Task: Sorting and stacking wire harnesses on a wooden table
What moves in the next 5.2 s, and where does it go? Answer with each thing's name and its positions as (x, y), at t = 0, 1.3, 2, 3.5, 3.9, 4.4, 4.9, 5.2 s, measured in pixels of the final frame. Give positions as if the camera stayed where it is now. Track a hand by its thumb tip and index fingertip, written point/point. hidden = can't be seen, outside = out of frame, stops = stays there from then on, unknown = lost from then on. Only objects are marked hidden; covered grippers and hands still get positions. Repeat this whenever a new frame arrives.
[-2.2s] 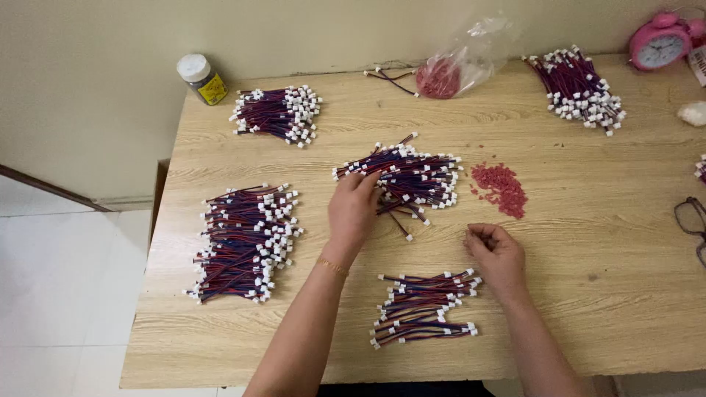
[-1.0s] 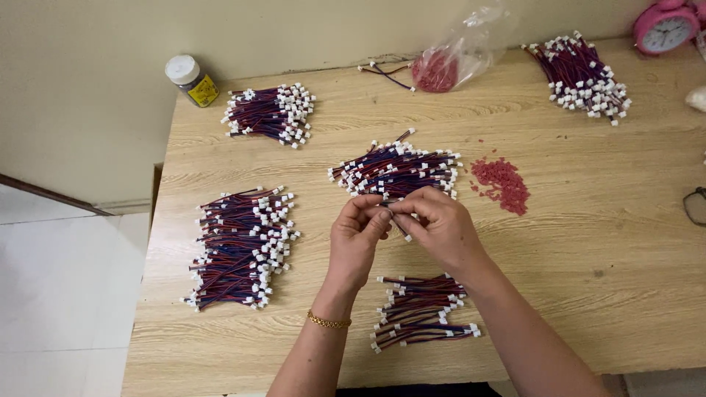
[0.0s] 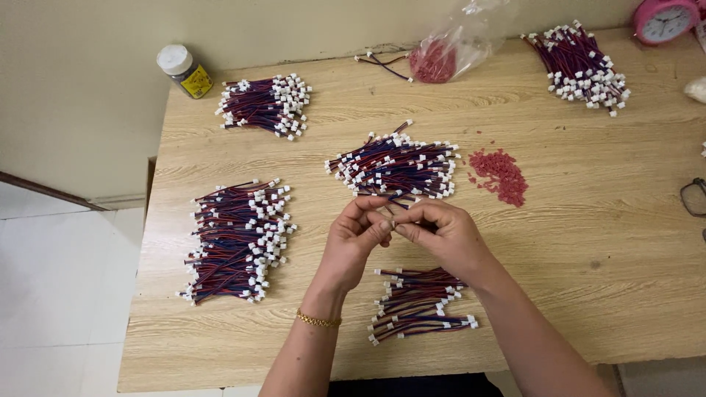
red and blue wire harness with white plugs: (410, 224) (416, 261) (416, 261) hidden hidden hidden hidden hidden
red and blue wire harness with white plugs: hidden (403, 211) (384, 200) (434, 235) (429, 241) (428, 251) (425, 267) (416, 266)
left hand: (390, 223)/(385, 202) (376, 199)/(377, 192) (360, 209)/(359, 201) (398, 241)/(393, 226) (397, 246)/(389, 224) (398, 253)/(391, 227) (398, 274)/(395, 248) (354, 225)/(352, 211)
right hand: (395, 228)/(394, 220) (451, 204)/(451, 202) (482, 206)/(485, 203) (411, 245)/(407, 238) (403, 251)/(401, 249) (401, 258)/(401, 251) (403, 278)/(399, 272) (421, 258)/(411, 251)

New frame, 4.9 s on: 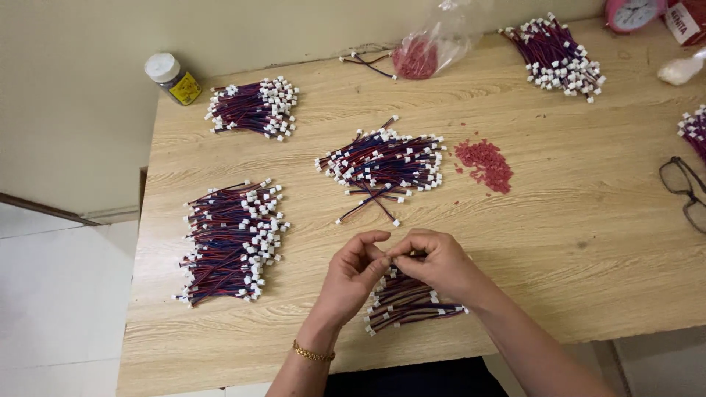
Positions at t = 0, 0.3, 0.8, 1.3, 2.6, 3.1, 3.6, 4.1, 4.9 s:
red and blue wire harness with white plugs: (417, 255) (409, 256) (429, 247) (429, 247) hidden hidden hidden hidden hidden
red and blue wire harness with white plugs: (363, 205) (366, 202) (364, 198) (374, 206) (408, 231) (411, 237) (420, 241) (425, 244) (419, 249)
left hand: (390, 262)/(386, 237) (346, 219)/(343, 205) (345, 217)/(340, 210) (361, 222)/(356, 216) (378, 229)/(374, 213) (381, 235)/(377, 216) (389, 244)/(384, 218) (361, 224)/(363, 212) (367, 191)/(369, 182)
right hand: (395, 264)/(391, 258) (412, 246)/(402, 239) (458, 212)/(459, 199) (456, 206)/(457, 203) (391, 230)/(385, 224) (388, 238)/(386, 230) (399, 250)/(393, 241) (402, 240)/(393, 235) (491, 205)/(490, 195)

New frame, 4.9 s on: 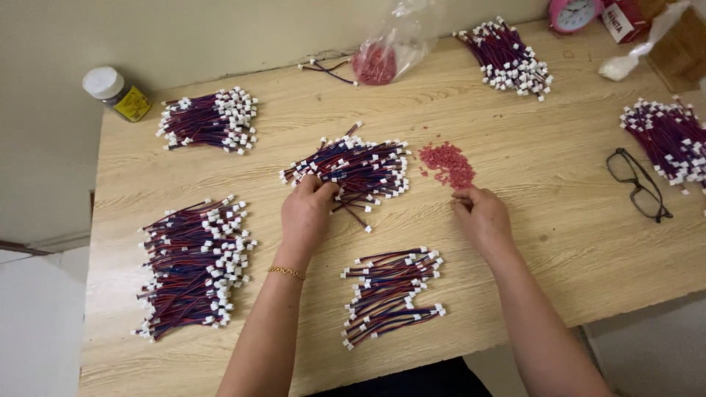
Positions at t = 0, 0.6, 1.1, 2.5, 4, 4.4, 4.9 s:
red and blue wire harness with white plugs: hidden hidden hidden (348, 207) (383, 227) (379, 237) (380, 248)
left hand: (335, 200)/(336, 190) (333, 201)/(331, 194) (331, 195)/(329, 191) (320, 222)/(319, 213) (348, 236)/(348, 229) (352, 241)/(349, 231) (357, 248)/(348, 231)
right hand: (457, 205)/(456, 195) (453, 197)/(458, 196) (452, 200)/(458, 197) (455, 196)/(455, 200) (419, 221)/(425, 219) (374, 244)/(368, 233) (362, 247)/(362, 247)

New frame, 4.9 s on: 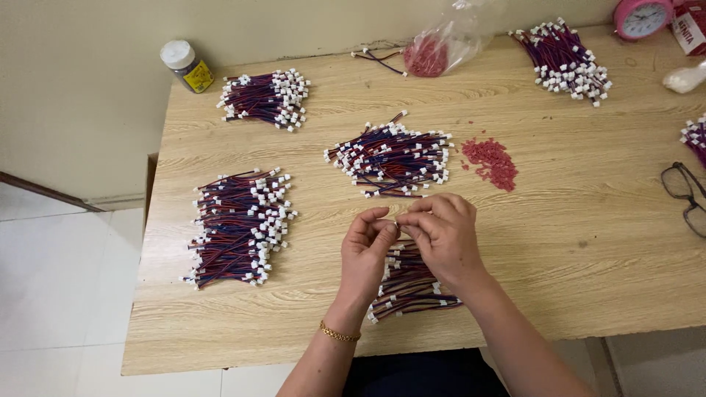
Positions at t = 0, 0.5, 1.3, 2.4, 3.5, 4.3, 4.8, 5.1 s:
red and blue wire harness with white plugs: (395, 195) (395, 195) (395, 195) (390, 196) (399, 203) (428, 211) (422, 226) (420, 229)
left hand: (393, 226)/(387, 209) (396, 229)/(391, 210) (382, 227)/(381, 209) (376, 212)/(370, 204) (391, 221)/(385, 216) (393, 222)/(386, 207) (392, 224)/(384, 204) (388, 226)/(381, 206)
right hand: (401, 222)/(401, 222) (400, 229)/(397, 225) (405, 231)/(397, 227) (475, 194)/(473, 185) (435, 217)/(428, 208) (404, 219)/(400, 216) (398, 225)/(397, 221) (395, 226)/(392, 221)

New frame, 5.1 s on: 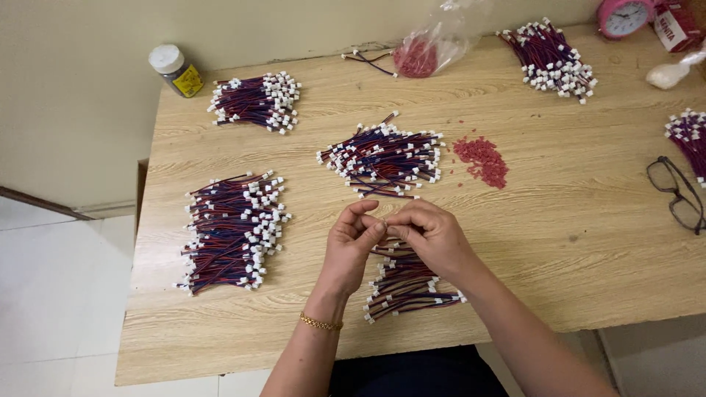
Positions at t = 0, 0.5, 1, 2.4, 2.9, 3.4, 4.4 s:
red and blue wire harness with white plugs: (387, 195) (387, 195) (388, 193) (364, 191) (415, 206) (423, 205) (414, 226)
left hand: (381, 225)/(374, 205) (392, 238)/(389, 215) (359, 196)/(355, 186) (342, 203)/(345, 203) (371, 207)/(372, 204) (376, 212)/(382, 206) (385, 222)/(380, 205)
right hand: (388, 225)/(385, 220) (395, 241)/(391, 233) (415, 233)/(402, 223) (461, 183)/(462, 184) (398, 211)/(392, 211) (394, 217)/(392, 207) (393, 228)/(389, 222)

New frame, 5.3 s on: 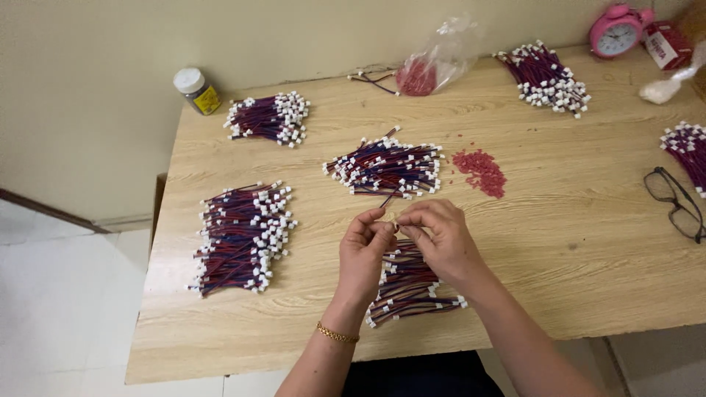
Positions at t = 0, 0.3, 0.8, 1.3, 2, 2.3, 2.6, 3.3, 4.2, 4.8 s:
red and blue wire harness with white plugs: (419, 226) (417, 232) (417, 244) (419, 252) (406, 244) stops
left hand: (391, 225)/(384, 212) (385, 225)/(379, 212) (388, 235)/(382, 217) (390, 248)/(384, 226) (378, 240)/(376, 238) (371, 209)/(367, 200) (357, 191)/(359, 183) (361, 192)/(363, 186) (356, 193)/(359, 189) (372, 220)/(366, 218)
right hand: (403, 227)/(400, 223) (397, 224)/(393, 219) (394, 239)/(391, 230) (398, 250)/(396, 247) (465, 190)/(462, 179) (453, 186)/(451, 179) (451, 184)/(456, 185) (463, 199)/(462, 194) stops

